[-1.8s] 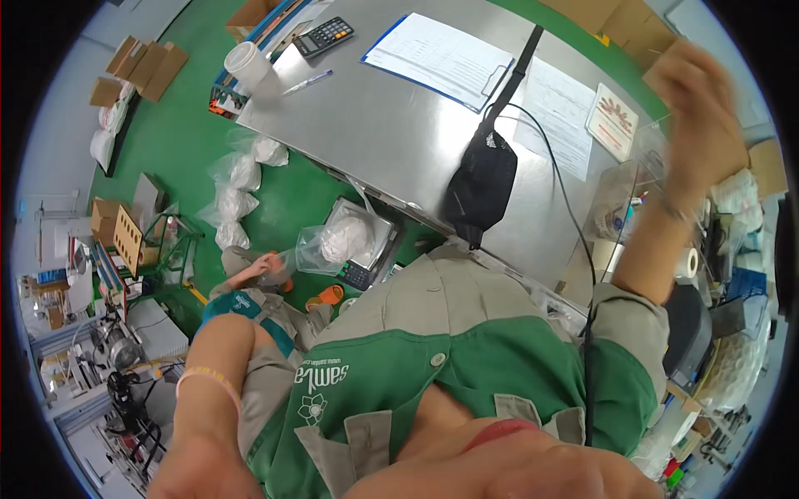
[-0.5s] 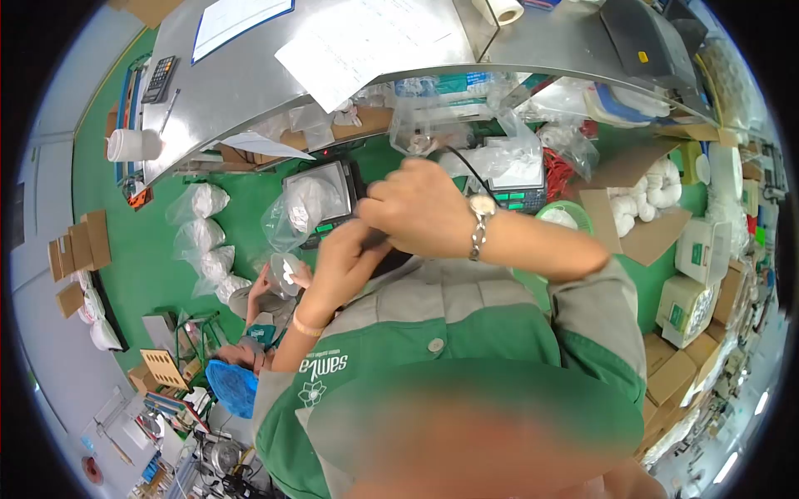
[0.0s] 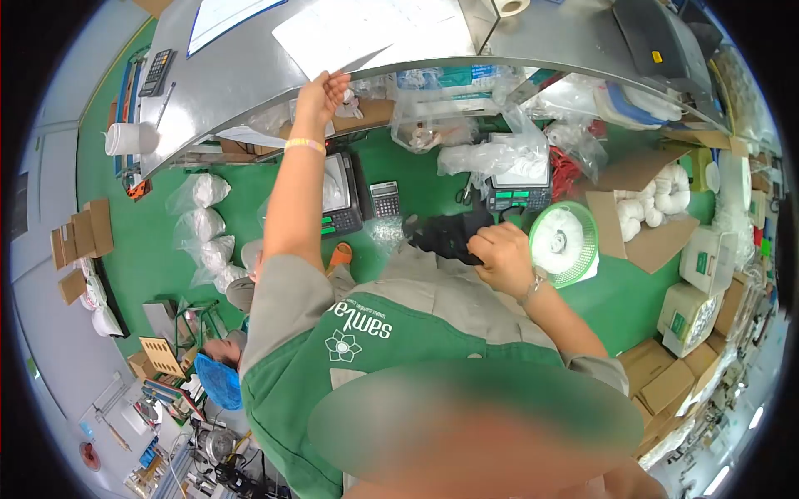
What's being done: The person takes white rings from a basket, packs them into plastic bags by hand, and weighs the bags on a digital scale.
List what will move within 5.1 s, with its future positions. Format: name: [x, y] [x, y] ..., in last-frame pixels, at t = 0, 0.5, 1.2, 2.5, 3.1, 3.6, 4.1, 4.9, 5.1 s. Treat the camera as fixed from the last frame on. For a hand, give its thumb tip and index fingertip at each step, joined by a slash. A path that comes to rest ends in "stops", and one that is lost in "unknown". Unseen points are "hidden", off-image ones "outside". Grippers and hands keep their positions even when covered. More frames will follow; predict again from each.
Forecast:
black waist bag: [449, 235] [458, 263] [518, 274] [499, 285] [524, 288] [554, 284] [533, 256] [518, 240] [511, 247]
white paper sheets: [368, 32] [377, 26] [510, 66] [510, 66] [510, 66] hidden hidden hidden hidden
left hand: [324, 74]/[341, 76] [396, 48]/[407, 47] [526, 292]/[531, 286] [512, 300]/[512, 292] [539, 302]/[536, 292] [566, 296]/[563, 287] [543, 271]/[544, 266] [518, 247]/[515, 243] [518, 256]/[515, 250]
right hand: [481, 257]/[484, 254] [492, 289]/[497, 285] [563, 295]/[564, 280] [564, 335]/[562, 330] [575, 341]/[569, 342] [565, 328]/[556, 328] [559, 307]/[555, 306] [544, 238]/[544, 233] [546, 246]/[546, 242]

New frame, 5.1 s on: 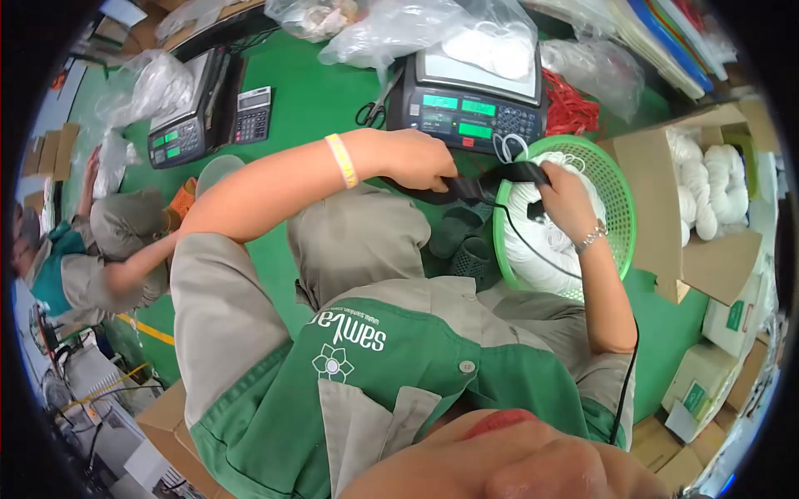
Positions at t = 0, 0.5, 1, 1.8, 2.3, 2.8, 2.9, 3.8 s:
black waist bag: [439, 190] [443, 241] [444, 209] stops
open cardboard box of white rings: [693, 200] [693, 200] [693, 200] [693, 200] [693, 200] [673, 208] [674, 209] [693, 241]
small bunch of white rings: [509, 148] [509, 148] [497, 121] [518, 151] [574, 137] hidden hidden hidden
left hand: [441, 192]/[438, 180] [473, 225]/[473, 220] [462, 159]/[473, 154] [498, 181]/[502, 180] [522, 141]/[528, 134] [519, 172]/[505, 154] [521, 176]/[508, 171] [565, 135]/[564, 117]
right hand: [534, 188]/[534, 180] [452, 289]/[455, 274] [539, 343]/[523, 338] [543, 313]/[541, 314] [661, 275]/[664, 269] [667, 252]/[671, 265] [665, 255]/[669, 268] [664, 294]/[670, 304]

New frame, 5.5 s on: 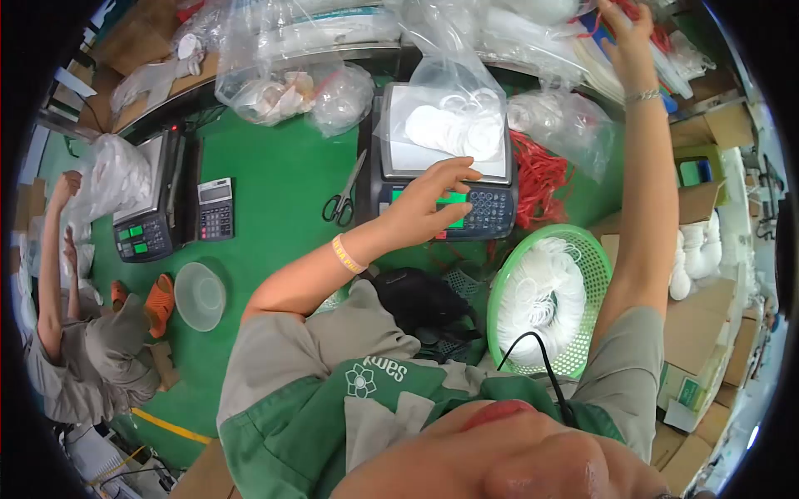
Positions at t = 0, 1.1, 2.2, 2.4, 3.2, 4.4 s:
clear plastic bag of white rings: [452, 119] [454, 118] [456, 140] [459, 139] [453, 142] [477, 147]
left hand: [464, 207]/[476, 178] [425, 55]/[432, 50] [357, 201]/[349, 176] [383, 179]/[382, 141] [394, 230]/[393, 223] [554, 114]/[557, 113]
right hand: [608, 16]/[612, 10] [531, 76]/[526, 69] [556, 104]/[559, 94] [546, 138]/[548, 118] [468, 283]/[465, 266] [543, 278]/[549, 272]

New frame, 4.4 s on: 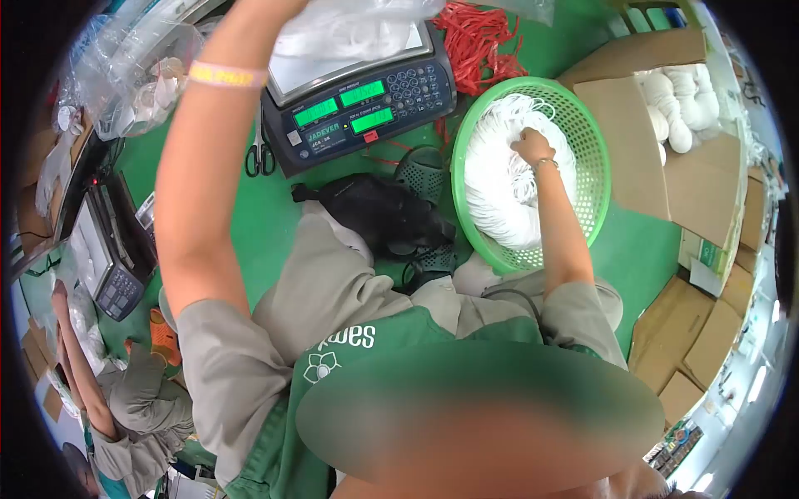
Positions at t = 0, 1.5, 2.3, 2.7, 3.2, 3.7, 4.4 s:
clear plastic bag of white rings: [352, 25] [313, 22] [326, 34] [330, 36] [338, 28] [348, 28] [346, 30]
right hand: [514, 147]/[520, 139] outside [518, 145]/[521, 134] [544, 140]/[548, 141] unknown

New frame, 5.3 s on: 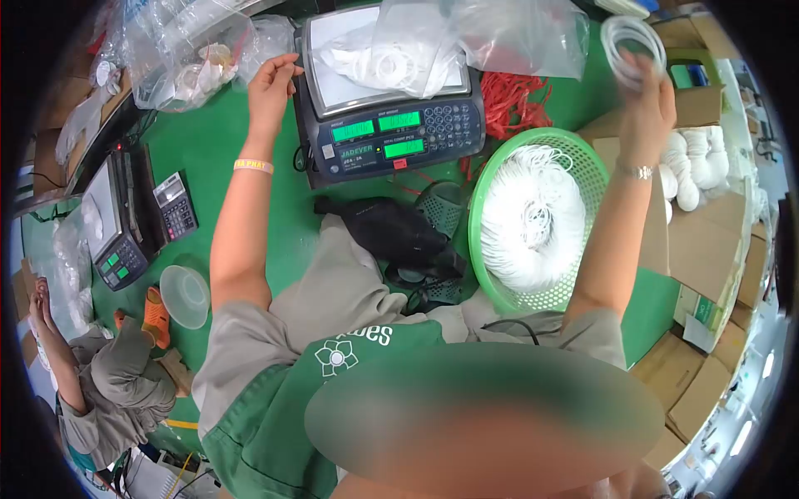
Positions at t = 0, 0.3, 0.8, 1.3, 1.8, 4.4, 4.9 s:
clear plastic bag of white rings: [406, 56] [406, 56] [406, 56] [406, 56] [406, 56] hidden [202, 50]
small bunch of white rings: [633, 50] [619, 1] hidden hidden hidden hidden hidden
right hand: [649, 69]/[637, 58] [607, 9]/outside [529, 183]/[536, 177] [569, 175]/[570, 179] [581, 167]/[577, 171] unknown

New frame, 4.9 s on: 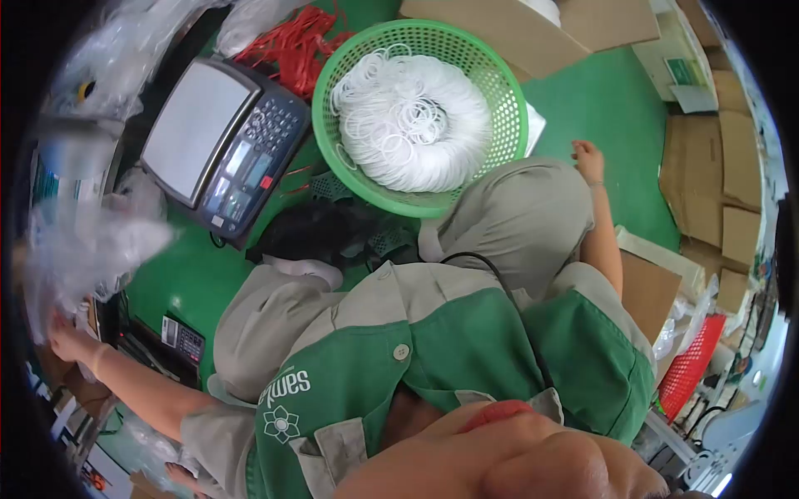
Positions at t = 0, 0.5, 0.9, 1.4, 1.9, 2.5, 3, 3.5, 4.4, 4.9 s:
clear plastic bag of white rings: [100, 243] [162, 299] [162, 319] [162, 315] [137, 269] [147, 425] stops
empty clear plastic bag: hidden hidden hidden hidden [500, 47] [386, 128] [361, 152] [249, 141] [203, 161] [209, 131]
small bunch of white rings: hidden hidden hidden hidden hidden hidden hidden hidden [352, 106] [368, 90]
left hand: [59, 304]/[51, 305] [137, 296]/[125, 285] [156, 365]/[151, 377] [154, 354]/[161, 359] [101, 263]/[100, 257] [230, 107]/[231, 55] [292, 192]/[269, 192] [142, 159]/[151, 136] [100, 190]/[100, 182] [153, 127]/[140, 97]
right hand: [573, 143]/[570, 142] [511, 140]/[508, 139] [499, 117]/[493, 115] [626, 127]/[617, 123] [571, 51]/[535, 34] [477, 48]/[427, 62] [434, 55]/[377, 80] [445, 4]/[418, 9] [364, 124]/[348, 83] [380, 99]/[375, 74]

